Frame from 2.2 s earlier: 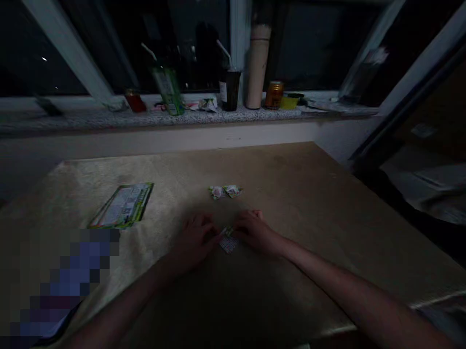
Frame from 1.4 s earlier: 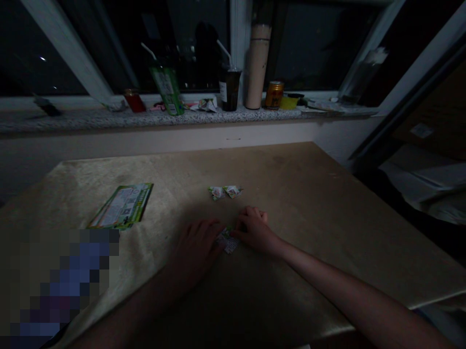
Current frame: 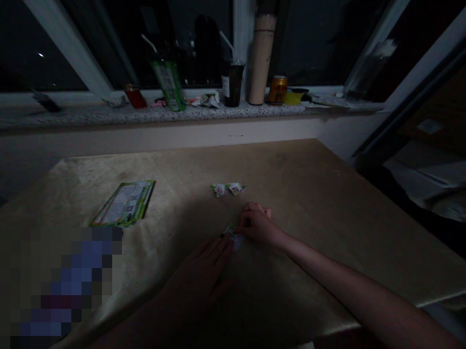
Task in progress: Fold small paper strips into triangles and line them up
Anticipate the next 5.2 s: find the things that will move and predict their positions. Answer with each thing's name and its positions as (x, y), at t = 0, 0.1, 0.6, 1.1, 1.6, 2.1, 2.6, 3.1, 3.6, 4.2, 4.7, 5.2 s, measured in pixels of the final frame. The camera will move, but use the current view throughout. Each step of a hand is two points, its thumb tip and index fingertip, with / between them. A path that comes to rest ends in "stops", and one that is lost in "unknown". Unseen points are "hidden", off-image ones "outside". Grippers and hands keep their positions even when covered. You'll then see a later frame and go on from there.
left hand: (231, 280)/(236, 245) (229, 279)/(237, 245) (232, 279)/(236, 240) (240, 281)/(235, 230) (237, 290)/(234, 230) (235, 293)/(235, 229) (236, 281)/(237, 229) (222, 272)/(225, 231) (221, 273)/(225, 232) (232, 276)/(236, 230) (230, 268)/(235, 229) (230, 256)/(235, 227)
right hand: (234, 230)/(242, 229) (234, 229)/(243, 228) (233, 225)/(237, 223) (234, 221)/(240, 218) (235, 225)/(243, 222) (241, 226)/(244, 221) (241, 225)/(243, 220) (240, 227)/(244, 220) (241, 225)/(240, 219) (232, 225)/(241, 219) (231, 225)/(245, 223) (235, 230)/(235, 218)

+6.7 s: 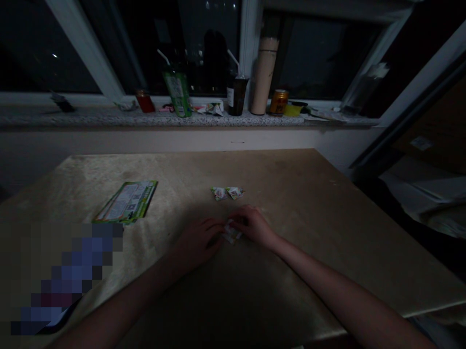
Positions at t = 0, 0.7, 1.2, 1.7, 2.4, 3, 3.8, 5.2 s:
left hand: (222, 239)/(227, 232) (214, 240)/(232, 236) (217, 239)/(230, 234) (221, 230)/(226, 225) (225, 242)/(234, 231) (227, 261)/(234, 231) (234, 265)/(238, 232) (234, 274)/(237, 232)
right hand: (230, 225)/(228, 221) (237, 246)/(237, 236) (231, 236)/(227, 237) (230, 232)/(231, 232) (232, 224)/(240, 227) (231, 223)/(240, 227) (240, 226)/(246, 227) (238, 227)/(244, 226)

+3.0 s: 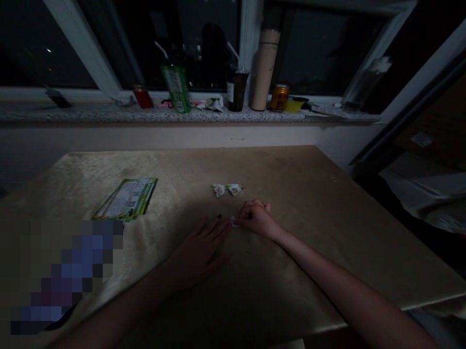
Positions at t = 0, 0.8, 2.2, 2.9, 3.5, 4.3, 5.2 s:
left hand: (227, 257)/(235, 227) (235, 261)/(238, 228) (235, 269)/(237, 228) (222, 254)/(229, 231) (223, 251)/(233, 230) (220, 244)/(232, 221) (232, 239)/(235, 220)
right hand: (232, 220)/(241, 223) (241, 222)/(246, 223) (238, 224)/(244, 222) (236, 225)/(239, 226) (233, 225)/(240, 226) (232, 226)/(230, 219) (223, 231)/(227, 224)

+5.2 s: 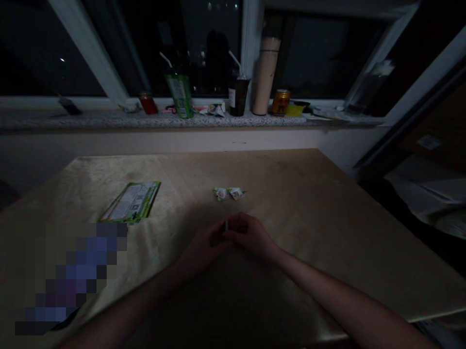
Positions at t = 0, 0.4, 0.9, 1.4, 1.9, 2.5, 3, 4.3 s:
left hand: (234, 243)/(237, 224) (231, 241)/(236, 228) (225, 231)/(230, 216) (222, 228)/(225, 221) (226, 231)/(227, 226) (226, 229)/(228, 230) (227, 228)/(228, 232) (235, 269)/(238, 231)
right hand: (224, 235)/(228, 227) (225, 233)/(227, 229) (230, 230)/(221, 226) (229, 231)/(222, 229) (226, 235)/(232, 222) (223, 238)/(232, 251) (224, 238)/(234, 248) (238, 235)/(229, 226)

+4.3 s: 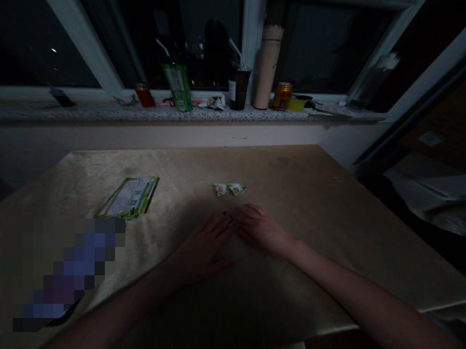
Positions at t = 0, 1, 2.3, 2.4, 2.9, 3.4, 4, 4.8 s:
left hand: (234, 264)/(237, 227) (228, 262)/(236, 228) (225, 266)/(236, 231) (225, 266)/(236, 232) (227, 257)/(236, 231) (227, 251)/(236, 229) (225, 245)/(234, 220) (232, 230)/(235, 226)
right hand: (238, 231)/(229, 222) (243, 245)/(231, 224) (246, 251)/(232, 229) (245, 252)/(233, 230) (240, 239)/(231, 225) (239, 234)/(229, 223) (233, 234)/(230, 219) (231, 223)/(232, 224)

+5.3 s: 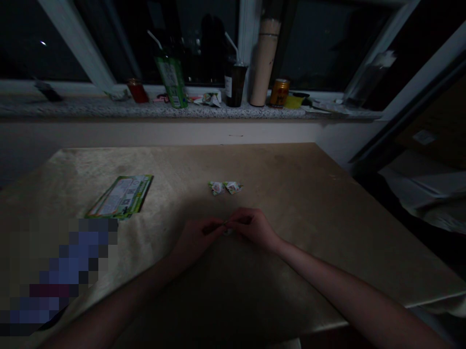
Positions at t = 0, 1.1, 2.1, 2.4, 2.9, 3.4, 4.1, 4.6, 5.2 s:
left hand: (224, 228)/(227, 228) (224, 231)/(226, 229) (218, 218)/(218, 219) (215, 216)/(213, 216) (213, 225)/(224, 225) (218, 227)/(219, 228) (221, 222)/(220, 227) (213, 227)/(227, 222) (225, 240)/(227, 227)
right hand: (226, 225)/(229, 226) (225, 228)/(226, 229) (231, 219)/(228, 217) (229, 226)/(226, 222) (227, 237)/(224, 236) (228, 242)/(227, 231) (227, 232)/(223, 230) (227, 234)/(227, 238) (228, 233)/(228, 232)

